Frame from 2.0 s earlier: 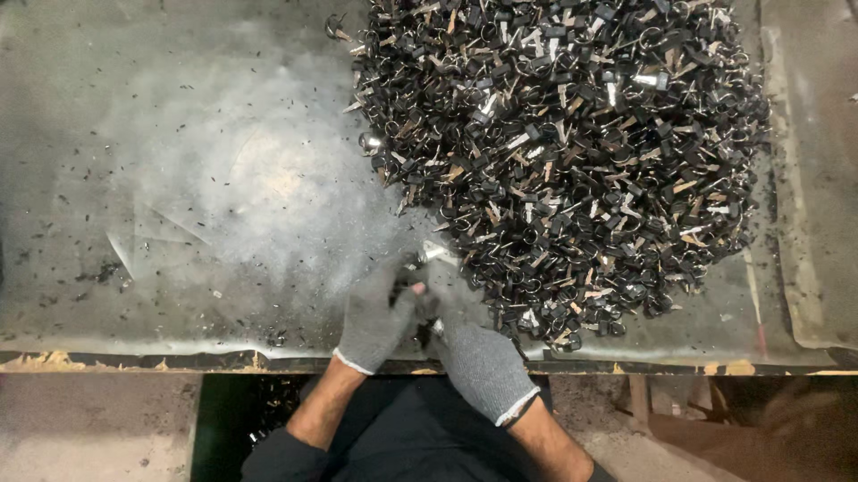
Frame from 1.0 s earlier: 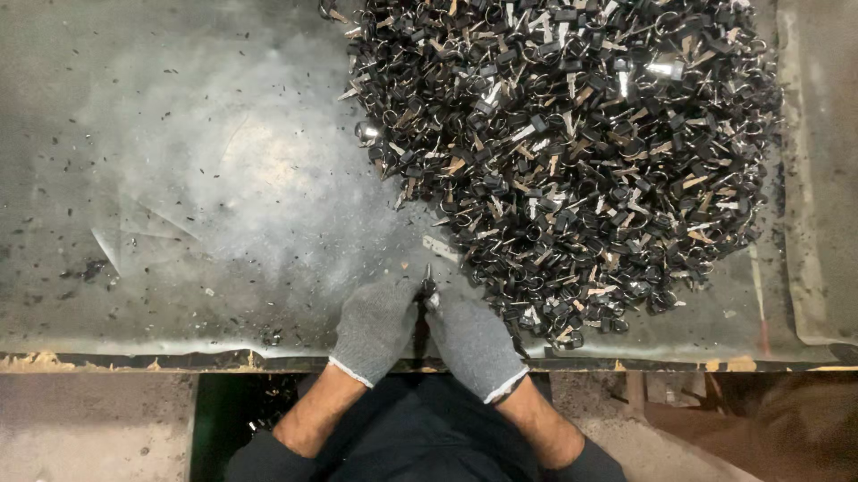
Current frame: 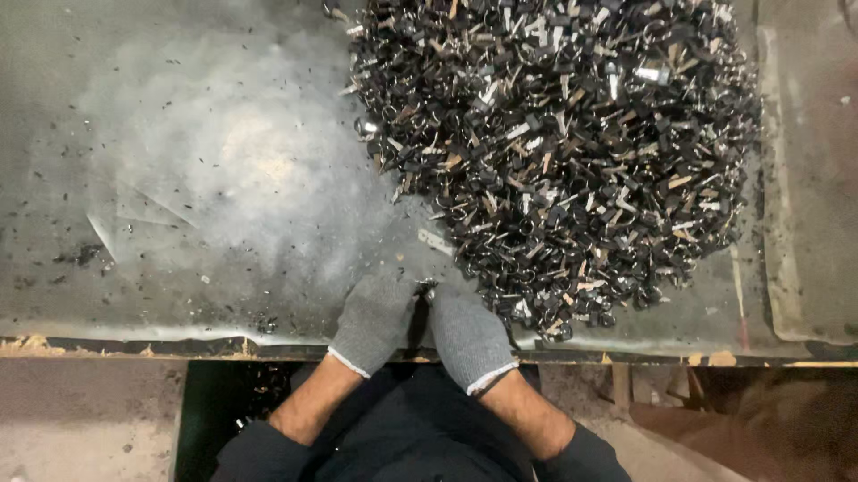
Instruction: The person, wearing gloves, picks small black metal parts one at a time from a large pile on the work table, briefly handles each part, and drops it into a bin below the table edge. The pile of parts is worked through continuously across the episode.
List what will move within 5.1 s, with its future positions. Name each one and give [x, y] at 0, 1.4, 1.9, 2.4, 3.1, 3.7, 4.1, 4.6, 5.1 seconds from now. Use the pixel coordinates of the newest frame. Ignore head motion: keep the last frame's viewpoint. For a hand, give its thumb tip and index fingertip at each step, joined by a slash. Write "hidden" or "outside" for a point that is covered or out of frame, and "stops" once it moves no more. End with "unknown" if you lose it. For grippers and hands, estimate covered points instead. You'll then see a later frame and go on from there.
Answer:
left hand: [410, 299]/[415, 281] [410, 315]/[400, 315] [400, 292]/[407, 269] [407, 299]/[411, 280] [413, 301]/[418, 284] [412, 305]/[421, 276] [405, 302]/[419, 287] [412, 303]/[410, 291] [399, 310]/[418, 290]
right hand: [444, 296]/[449, 285] [439, 319]/[453, 299] [431, 339]/[439, 327] [429, 318]/[436, 302] [446, 321]/[448, 303] [440, 310]/[449, 295] [448, 325]/[452, 302] [434, 319]/[443, 284] [438, 326]/[440, 311]

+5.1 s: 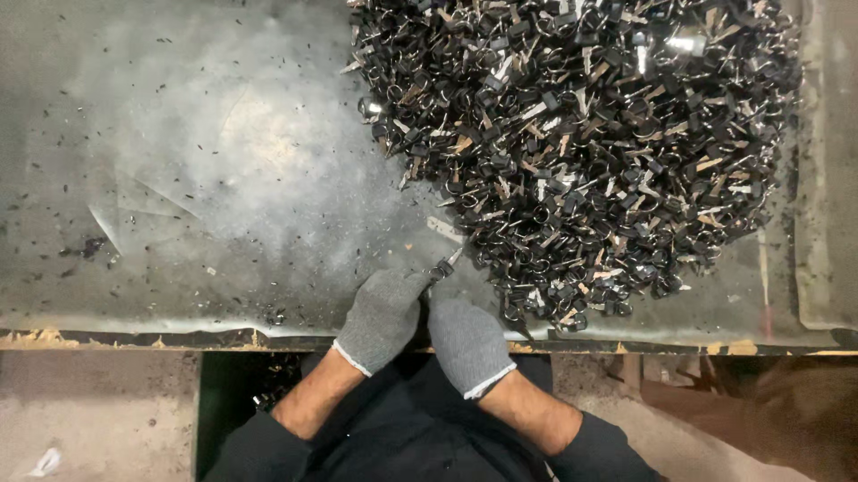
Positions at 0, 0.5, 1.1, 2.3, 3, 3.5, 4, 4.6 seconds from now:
black-headed keys on a ring: hidden hidden [442, 212] [432, 264] [434, 270] [438, 271] [435, 277] [428, 275]
left hand: [408, 297]/[428, 276] [413, 293]/[421, 273] [444, 219]/[451, 208] [418, 287]/[424, 265] [418, 287]/[423, 260] [422, 294]/[417, 282] [419, 299]/[414, 300] [415, 274]/[424, 249]
right hand: [448, 312]/[450, 297] [443, 296]/[450, 271] [438, 319]/[453, 304] [443, 292]/[453, 276] [448, 300]/[463, 283] [450, 295]/[457, 275] [440, 314]/[446, 285] [435, 323]/[441, 286]

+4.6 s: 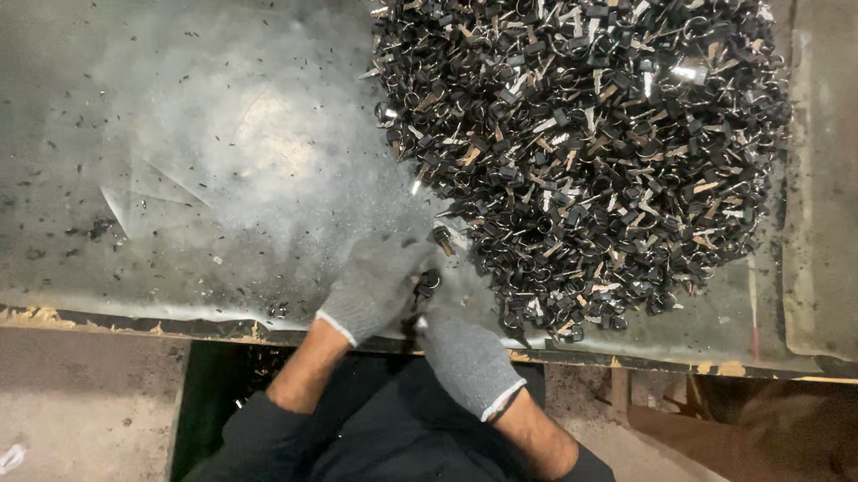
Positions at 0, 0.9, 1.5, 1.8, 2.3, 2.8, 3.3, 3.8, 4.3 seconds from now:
black-headed keys on a ring: [428, 281] [444, 268] [437, 265] [434, 263] [433, 267] [437, 275] [436, 278] hidden hidden
black-headed keys on a ring: [442, 240] [442, 240] [442, 240] [442, 240] [442, 240] [442, 240] [442, 240] [447, 243] [438, 276]
left hand: [415, 279]/[426, 255] [421, 289]/[437, 256] [420, 290]/[430, 271] [415, 294]/[428, 270] [417, 296]/[420, 277] [418, 298]/[431, 280] [415, 300]/[411, 290] [453, 252]/[451, 237] [418, 290]/[417, 273]
right hand: [431, 330]/[440, 293] [458, 309]/[463, 294] [448, 304]/[452, 290] [447, 307]/[452, 279] [441, 301]/[451, 295] [449, 314]/[453, 299] [448, 308]/[457, 287] [445, 317]/[456, 286] [441, 310]/[459, 294]

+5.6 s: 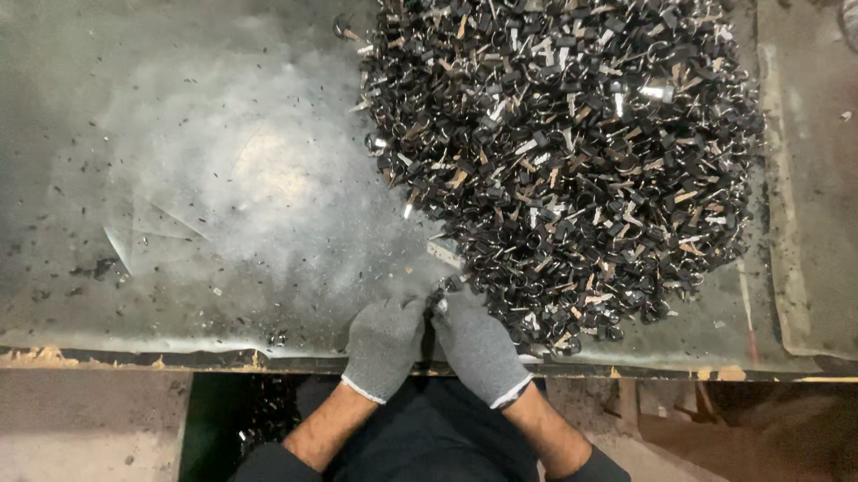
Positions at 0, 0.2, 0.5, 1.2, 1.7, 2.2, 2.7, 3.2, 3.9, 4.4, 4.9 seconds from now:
black-headed keys on a ring: [444, 289] [447, 293] [446, 295] [435, 304] [435, 298] [440, 287] [440, 287] [439, 289] [420, 284] [431, 298] [433, 302]
left hand: [418, 316]/[422, 296] [420, 317]/[415, 306] [426, 305]/[417, 296] [424, 306]/[420, 280] [417, 313]/[414, 302] [417, 313]/[420, 287] [421, 307]/[417, 298] [419, 312]/[425, 291] [414, 318]/[425, 292] [417, 321]/[408, 314] [417, 326]/[410, 328]
right hand: [439, 319]/[452, 303] [452, 345]/[468, 294] [449, 339]/[461, 296] [450, 344]/[466, 296] [455, 329]/[477, 301] [447, 323]/[449, 308] [461, 320]/[462, 304] [446, 316]/[455, 282] [446, 328]/[451, 301] [449, 335]/[461, 297] [443, 326]/[460, 315]

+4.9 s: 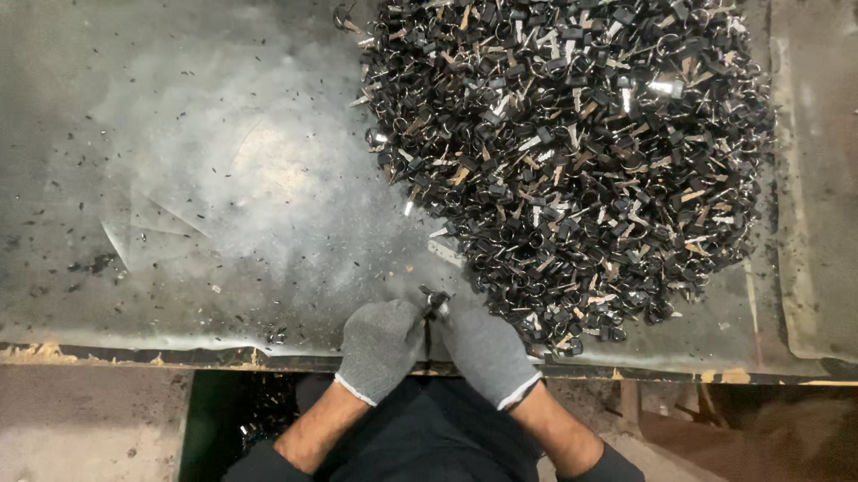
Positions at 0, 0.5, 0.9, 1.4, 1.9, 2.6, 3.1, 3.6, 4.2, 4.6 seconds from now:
black-headed keys on a ring: hidden hidden hidden [423, 290] [438, 289] [427, 293] [430, 292] [438, 292] [436, 288] [443, 298]
left hand: [418, 324]/[410, 325] [421, 316]/[413, 318] [407, 279]/[398, 278] [420, 311]/[417, 280] [419, 312]/[422, 297] [418, 312]/[423, 283] [418, 315]/[421, 305] [420, 315]/[420, 300] [414, 313]/[421, 288] [418, 320]/[421, 297]
right hand: [444, 323]/[461, 313] [453, 322]/[458, 310] [439, 327]/[454, 293] [440, 336]/[445, 303] [443, 330]/[447, 315] [453, 328]/[457, 306] [438, 328]/[444, 314] [440, 319]/[449, 292] [439, 323]/[447, 300] [453, 339]/[462, 312]

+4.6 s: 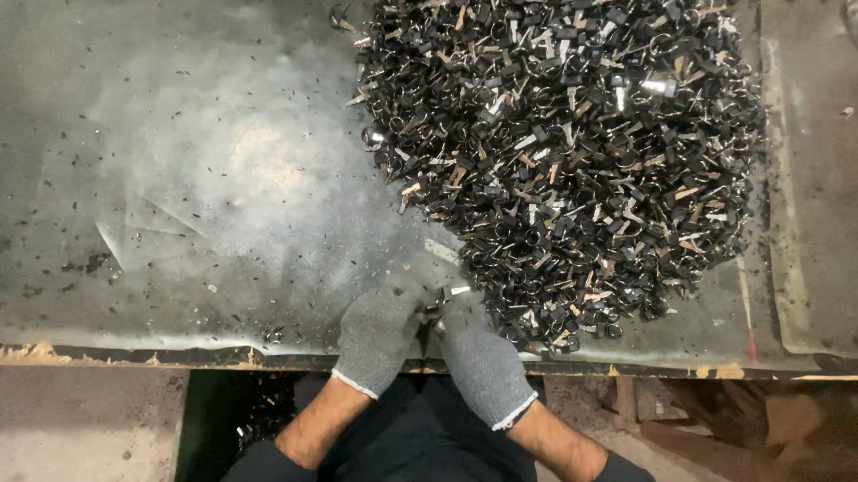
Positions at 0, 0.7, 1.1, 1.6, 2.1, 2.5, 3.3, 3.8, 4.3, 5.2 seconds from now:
black-headed keys on a ring: [440, 297] [440, 296] [441, 295] [436, 294] [431, 294] [436, 294] [420, 290] [429, 316] hidden hidden
left hand: [416, 319]/[419, 296] [413, 321]/[424, 302] [414, 324]/[430, 302] [457, 312]/[446, 285] [421, 312]/[417, 296] [413, 317]/[423, 294] [412, 321]/[428, 296] [412, 323]/[403, 319] [344, 353]/[333, 342] [427, 295]/[430, 270]
right hand: [450, 338]/[459, 311] [452, 337]/[458, 316] [433, 354]/[441, 347] [452, 365]/[461, 316] [435, 330]/[454, 297] [435, 325]/[452, 303] [448, 332]/[453, 318] [436, 336]/[442, 310] [431, 351]/[438, 342] [439, 344]/[453, 284]

